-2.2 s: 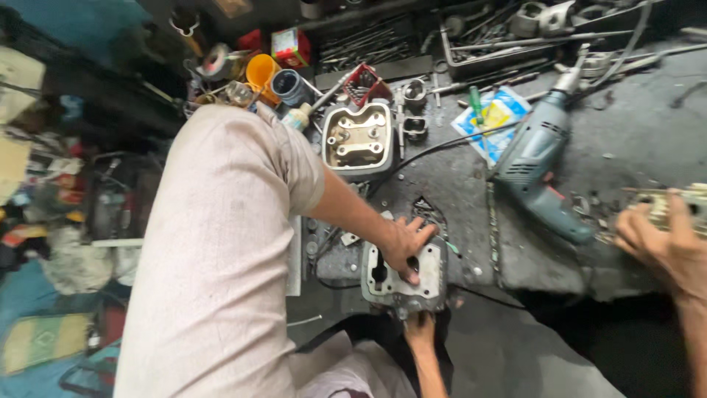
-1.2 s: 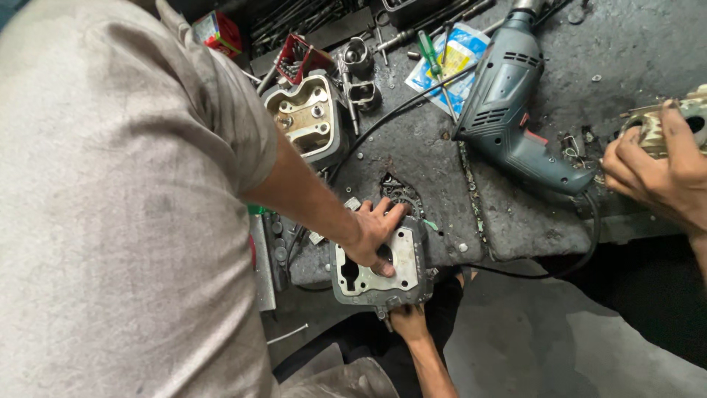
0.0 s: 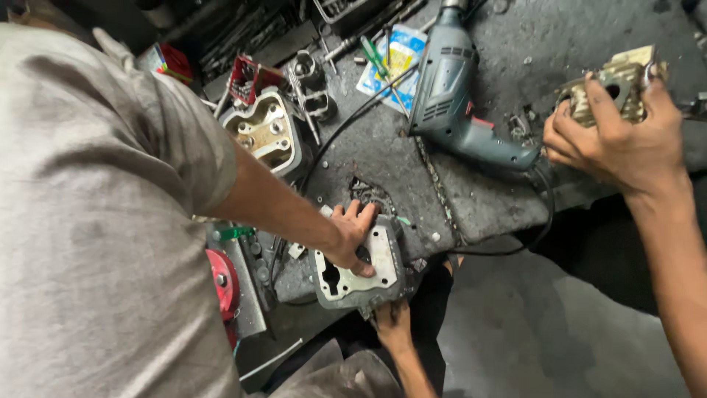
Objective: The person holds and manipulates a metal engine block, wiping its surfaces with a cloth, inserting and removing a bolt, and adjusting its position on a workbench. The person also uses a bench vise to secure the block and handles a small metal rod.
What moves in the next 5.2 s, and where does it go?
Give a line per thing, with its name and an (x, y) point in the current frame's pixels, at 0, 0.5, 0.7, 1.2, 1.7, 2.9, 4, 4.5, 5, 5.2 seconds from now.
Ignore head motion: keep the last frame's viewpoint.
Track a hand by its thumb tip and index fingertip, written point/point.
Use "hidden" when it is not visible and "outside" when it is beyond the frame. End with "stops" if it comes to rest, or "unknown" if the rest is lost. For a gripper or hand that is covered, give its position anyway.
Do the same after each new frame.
grey metal engine block: (360, 265) (364, 264) (361, 263) (361, 258) (341, 271) (294, 303) (282, 289) (282, 289) (289, 313) (302, 307)
blue-grey electric drill: (447, 94) (447, 94) (447, 94) (447, 94) (447, 94) (433, 125) (440, 166) (414, 161) (412, 184) (412, 184)
small dark metal bolt: hidden hidden hidden hidden (466, 298) hidden hidden hidden (344, 210) (322, 213)
left hand: (371, 280)/(378, 204) (370, 277)/(378, 203) (369, 277)/(378, 202) (376, 263)/(387, 199) (379, 256)/(375, 182) (365, 216)/(363, 189) (458, 60)/(429, 63) outside (345, 232)/(336, 206) (330, 236)/(313, 213)
right hand: (647, 82)/(623, 80) (437, 237)/(425, 229) (380, 295)/(376, 284) (383, 288)/(379, 276) (447, 288)/(456, 283) (425, 188)/(458, 115) (426, 229)/(452, 173) (413, 216)/(436, 162) (364, 195)/(353, 187) (337, 202)/(330, 201)

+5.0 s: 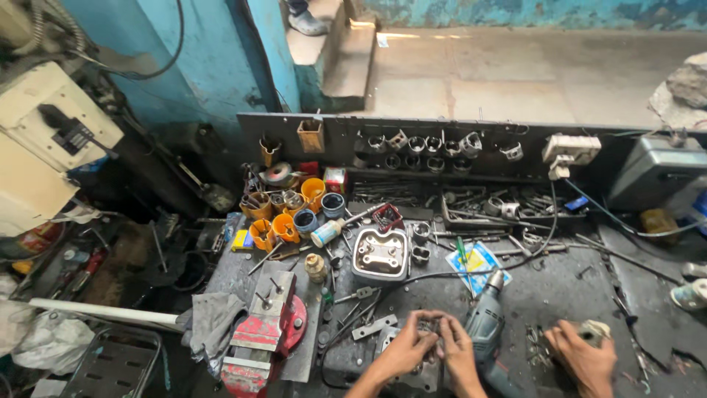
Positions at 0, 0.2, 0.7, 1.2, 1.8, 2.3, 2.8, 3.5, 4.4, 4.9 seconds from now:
grey metal engine block: (411, 359) (416, 361) (407, 366) (390, 373) (399, 377) (406, 365) (407, 374) (409, 367) (414, 372) (419, 375)
small dark metal bolt: (431, 325) (412, 319) (420, 331) (417, 366) outside hidden hidden hidden hidden hidden
left hand: (434, 337)/(432, 319) (418, 336)/(411, 315) (405, 348)/(401, 339) (400, 388)/(407, 351) outside/(415, 367) outside/(413, 364) outside/(411, 372) outside/(412, 369) outside/(415, 377) outside/(414, 376)
right hand: (445, 324)/(436, 316) (422, 318)/(414, 316) (431, 324)/(422, 318) (614, 342)/(603, 340) outside (416, 387)/(420, 379) (405, 393)/(410, 377) (409, 397)/(408, 386) outside/(412, 382) outside/(413, 384)

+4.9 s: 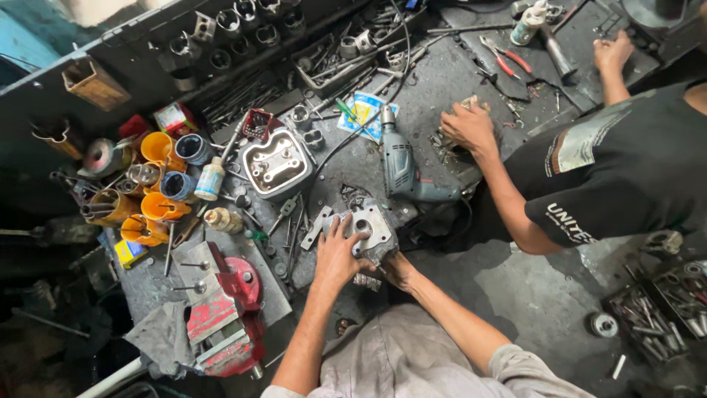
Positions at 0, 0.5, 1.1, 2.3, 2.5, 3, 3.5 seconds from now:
grey metal engine block: (369, 232) (365, 236) (364, 246) stops
small dark metal bolt: hidden hidden (420, 244) (362, 177) (398, 207) hidden hidden
left hand: (371, 272)/(367, 235) (372, 273)/(367, 237) (364, 293)/(354, 265) (355, 309)/(353, 290) (335, 347)/(337, 334) (343, 379)/(360, 381) outside/(275, 359)
right hand: (378, 251)/(370, 240) (381, 259)/(375, 249) (423, 246)/(425, 240) (363, 181)/(361, 170) (405, 207)/(403, 200) (428, 333)/(432, 333) (415, 264)/(398, 251)

